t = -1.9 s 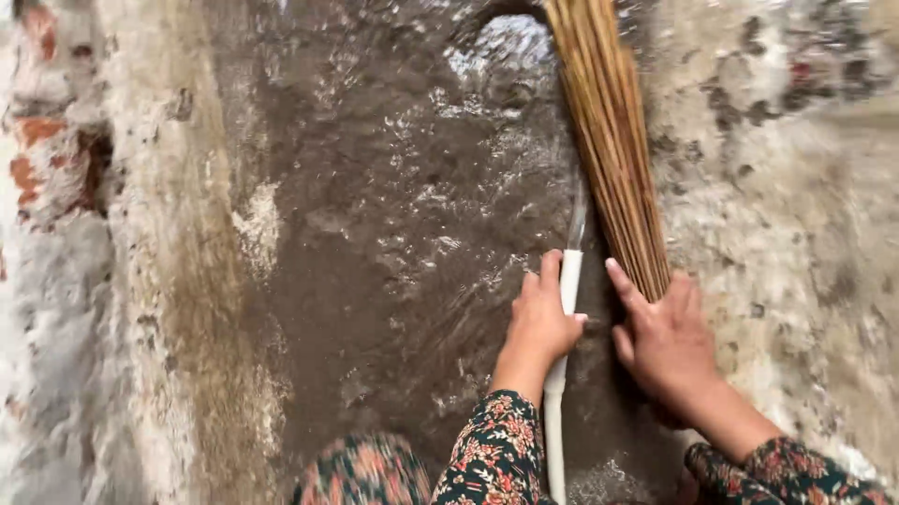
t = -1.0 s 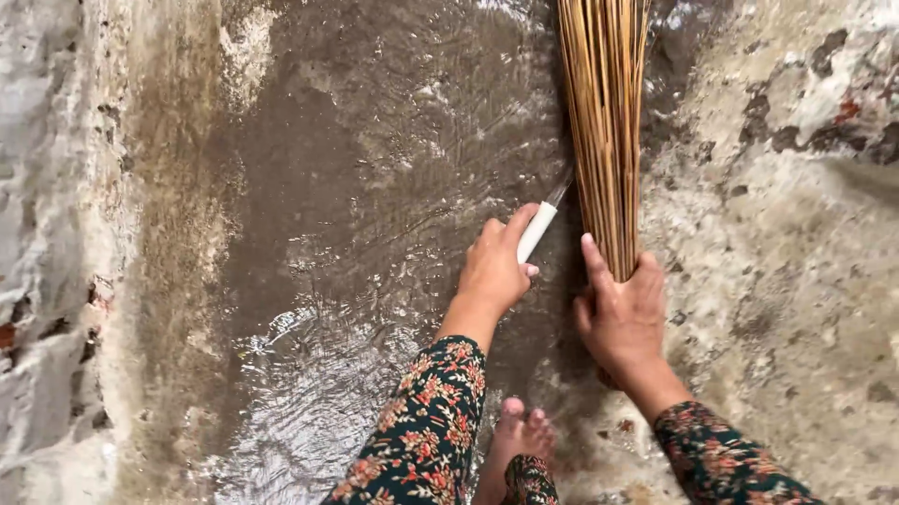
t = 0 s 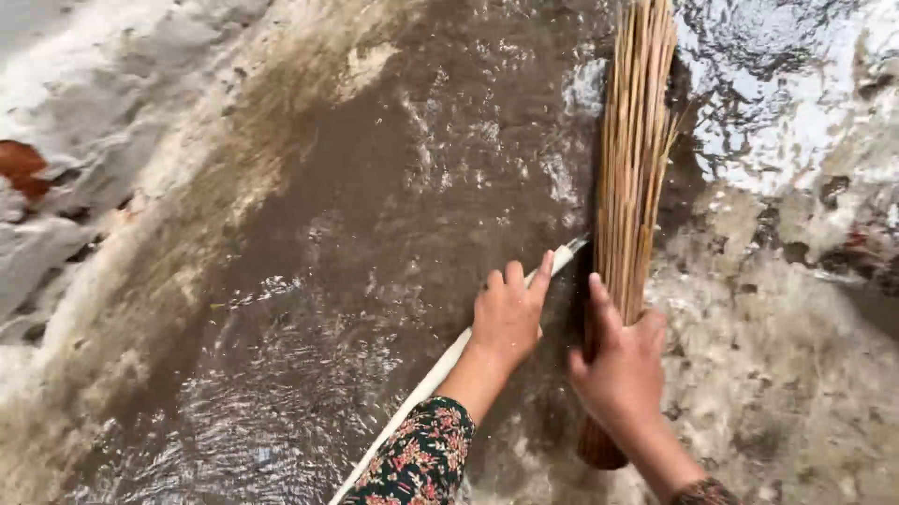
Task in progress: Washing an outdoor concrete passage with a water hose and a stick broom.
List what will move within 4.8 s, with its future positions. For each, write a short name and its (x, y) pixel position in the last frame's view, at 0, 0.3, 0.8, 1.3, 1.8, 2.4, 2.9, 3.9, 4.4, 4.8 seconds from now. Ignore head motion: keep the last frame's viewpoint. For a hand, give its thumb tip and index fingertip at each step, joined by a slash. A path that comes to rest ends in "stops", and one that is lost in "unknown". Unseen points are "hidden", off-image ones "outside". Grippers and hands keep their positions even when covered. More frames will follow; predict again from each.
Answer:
brown stick broom: (629, 196) (671, 240) (648, 293) (726, 293) (642, 253) (574, 318) (631, 251) (560, 247) (504, 282) (485, 252)
white water hose: (435, 376) (443, 401) (560, 310) (508, 485) (509, 481) (491, 478) (475, 482) outside (472, 500) (464, 504)
left hand: (528, 324)/(547, 263) (533, 309)/(549, 258) (559, 345)/(565, 287) (543, 368)/(552, 287) (523, 405)/(507, 319) (503, 399)/(480, 314) (483, 397)/(451, 310) (464, 401)/(422, 315) (470, 404)/(424, 320) (458, 416)/(403, 328)
right hand: (579, 367)/(599, 288) (634, 386)/(658, 305) (607, 420)/(639, 324) (641, 412)/(704, 322) (600, 430)/(642, 345) (579, 481)/(582, 378) (592, 383)/(624, 286) (540, 366)/(532, 294) (590, 390)/(536, 347) (526, 370)/(495, 264)

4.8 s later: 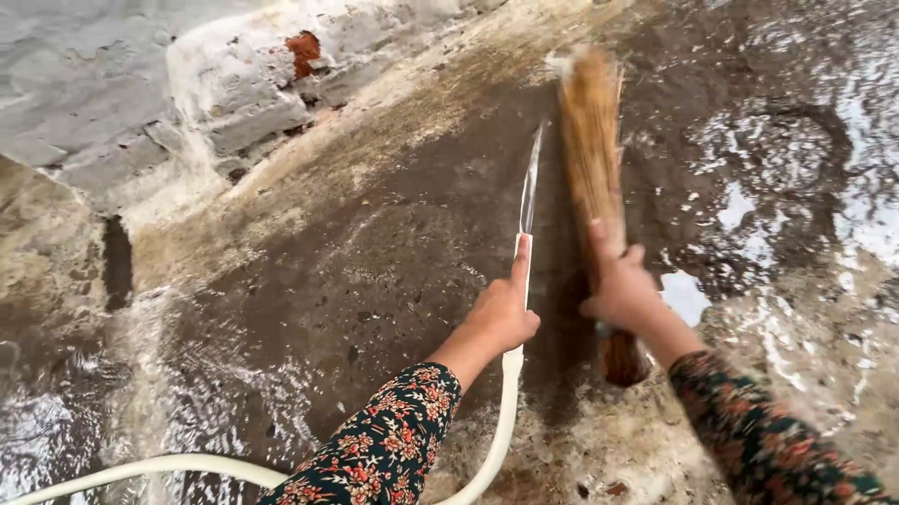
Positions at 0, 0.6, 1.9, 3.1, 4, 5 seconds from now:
brown stick broom: (601, 203) (594, 195) (503, 245) (716, 238) (666, 309) (666, 309)
white water hose: (511, 376) (504, 382) (496, 383) (554, 446) (554, 450) (545, 487)
left hand: (529, 317)/(516, 232) (516, 323)/(488, 244) (499, 324)/(460, 256) (518, 414)/(548, 372) (542, 401)/(540, 388) (463, 397)/(463, 391)
right hand: (594, 312)/(604, 217) (605, 290)/(608, 200) (605, 323)/(543, 260) (685, 340)/(730, 259) (585, 330)/(609, 302) (604, 355)/(629, 332)

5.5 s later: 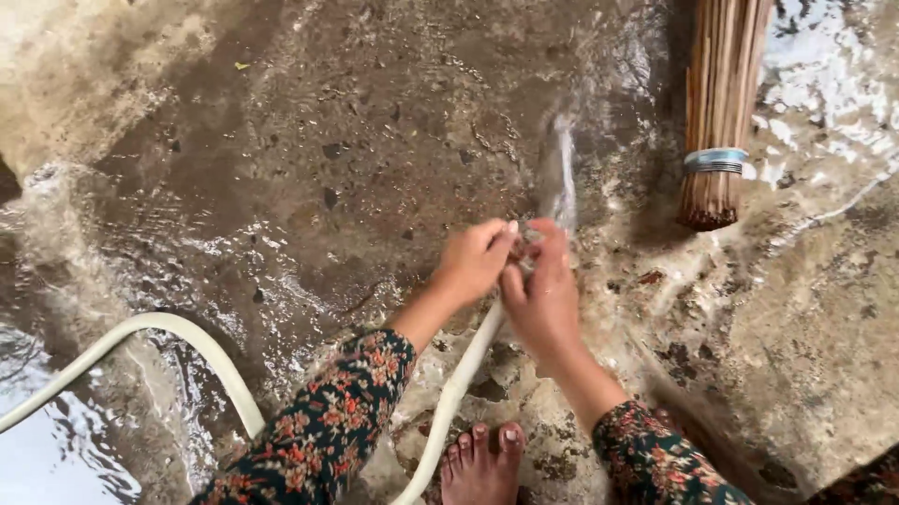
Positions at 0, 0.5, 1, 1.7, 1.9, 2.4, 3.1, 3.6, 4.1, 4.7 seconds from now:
brown stick broom: (728, 63) (728, 63) (729, 22) (746, 15) (849, 31) (689, 37) (713, 26) (627, 31) (537, 89) (505, 117)
white water hose: (452, 396) (487, 388) (478, 390) (576, 273) (568, 269) (569, 266) (560, 260) (519, 242) (477, 376) (448, 359)
left hand: (515, 231)/(518, 241) (576, 278)/(588, 233) (554, 281)/(582, 219) (575, 279)/(566, 225) (572, 274)/(570, 243) (574, 274)/(576, 246) (563, 267)/(566, 243) (521, 248)/(526, 230) (519, 247)/(522, 229) (442, 243)/(452, 246)
right hand: (513, 266)/(536, 222) (601, 159)/(587, 163) (672, 161)/(725, 61) (658, 206)/(688, 134) (699, 203)/(740, 135) (627, 228)/(652, 155) (619, 205)/(656, 128) (657, 187)/(691, 63) (621, 227)/(596, 121) (629, 207)/(607, 137)

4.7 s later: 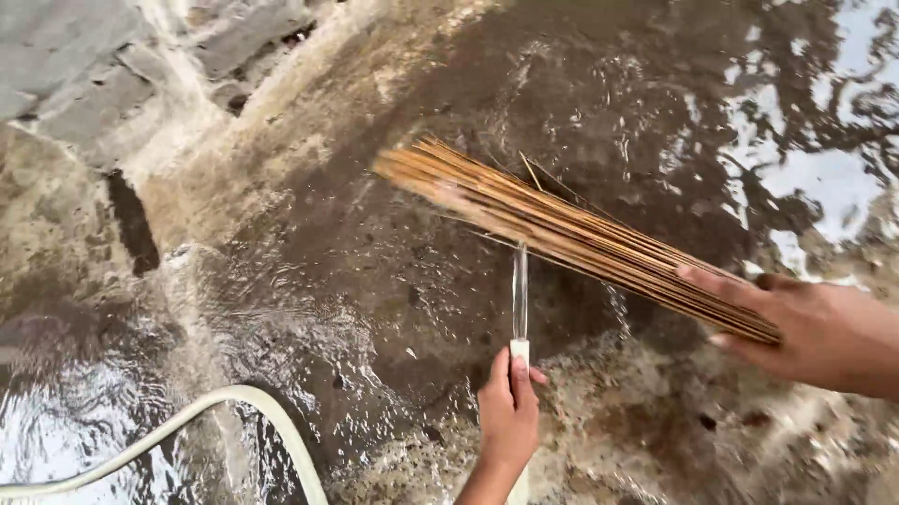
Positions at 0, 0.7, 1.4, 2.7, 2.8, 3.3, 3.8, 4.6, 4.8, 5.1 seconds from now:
brown stick broom: (590, 244) (595, 207) (553, 260) (598, 220) (603, 200) (615, 228) (625, 199) (644, 258) (632, 212) (631, 195)
white water hose: (520, 484) (505, 500) outside outside outside (481, 503) (483, 498) (480, 496) (481, 494) (477, 490)
left hand: (520, 359)/(528, 360) (491, 354)/(495, 340) (462, 398)/(463, 388) (451, 383)/(446, 369) (450, 384)/(446, 370) (449, 376)/(449, 365) (450, 372)/(450, 362) (449, 366)/(448, 359) (447, 366)/(446, 358) (452, 373)/(444, 358)
right hand: (725, 343)/(698, 266) (709, 287)/(697, 188) (682, 261)/(617, 254) (734, 188)/(675, 197) (745, 196)/(675, 192) (758, 213)/(687, 214) (761, 230)/(692, 210) (786, 264)/(718, 257) (781, 239)/(709, 221) (779, 225)/(710, 214)

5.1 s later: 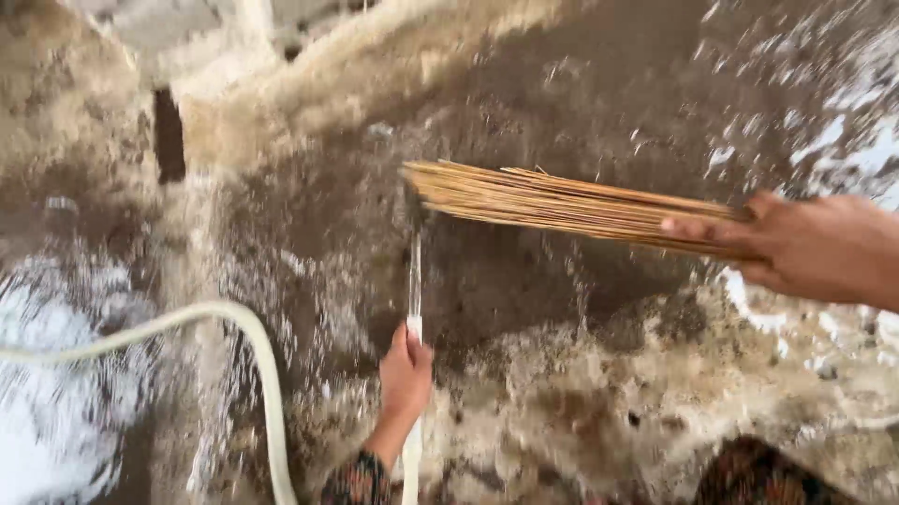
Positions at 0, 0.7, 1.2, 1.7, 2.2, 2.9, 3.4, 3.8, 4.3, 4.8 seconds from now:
brown stick broom: (611, 212) (596, 266) (579, 215) (571, 279) (576, 273) (595, 185) (565, 204) (537, 190) (531, 171) (499, 192)
white water hose: (412, 449) (408, 441) (405, 453) (404, 460) (402, 466) (402, 471) (406, 467) (413, 461) (424, 458) (438, 454)
left hand: (416, 339)/(412, 327) (398, 336)/(399, 330) (391, 333)/(386, 324) (392, 333)/(374, 317) (392, 335)/(373, 318) (402, 344)/(380, 322) (421, 348)/(403, 321) (428, 347)/(412, 319) (438, 344)/(429, 316) (282, 376)/(252, 375)
right hand: (729, 265)/(674, 243) (708, 283)/(647, 271) (684, 273)/(644, 230) (679, 319)/(622, 297) (675, 315)/(626, 290) (697, 267)/(656, 215) (601, 308)/(582, 229) (615, 285)/(582, 195) (548, 268)/(561, 193) (566, 272)/(531, 188)

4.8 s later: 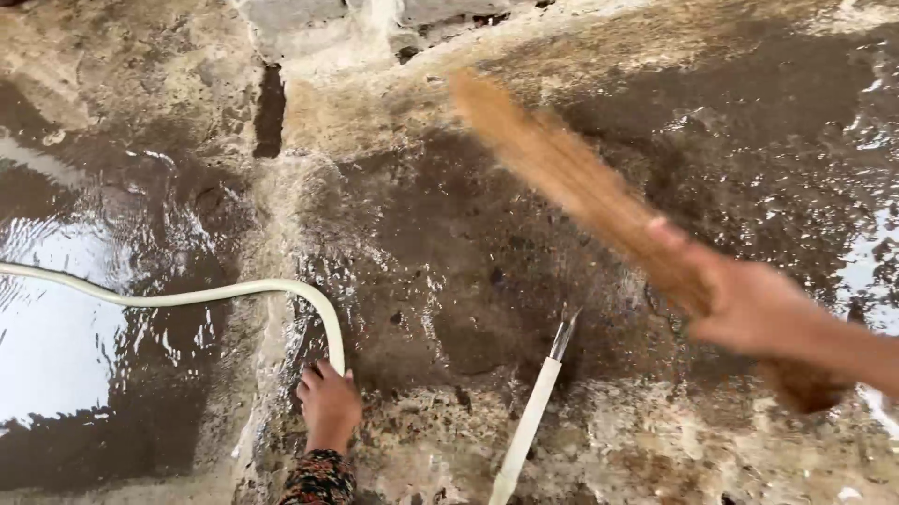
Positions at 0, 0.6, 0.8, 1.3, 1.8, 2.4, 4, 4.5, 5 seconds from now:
brown stick broom: (632, 231) (563, 221) (493, 257) (597, 231) (567, 245) (505, 332) (619, 344) (653, 319) (684, 297)
white water hose: (503, 485) (461, 504) outside outside outside (416, 494) outside outside outside
left hand: (350, 368)/(321, 361) (296, 446)/(271, 426) (313, 436)/(296, 414) (463, 337)/(456, 327) (474, 399)/(458, 396) (430, 345)/(426, 341) (434, 369)/(429, 358) (441, 382)/(434, 360) (454, 386)/(441, 356)
right hand: (699, 330)/(668, 234) (579, 313)/(582, 235) (554, 330)/(515, 256) (581, 341)/(603, 254) (592, 366)/(594, 279) (563, 439)/(543, 353) (696, 488)/(676, 391) unknown

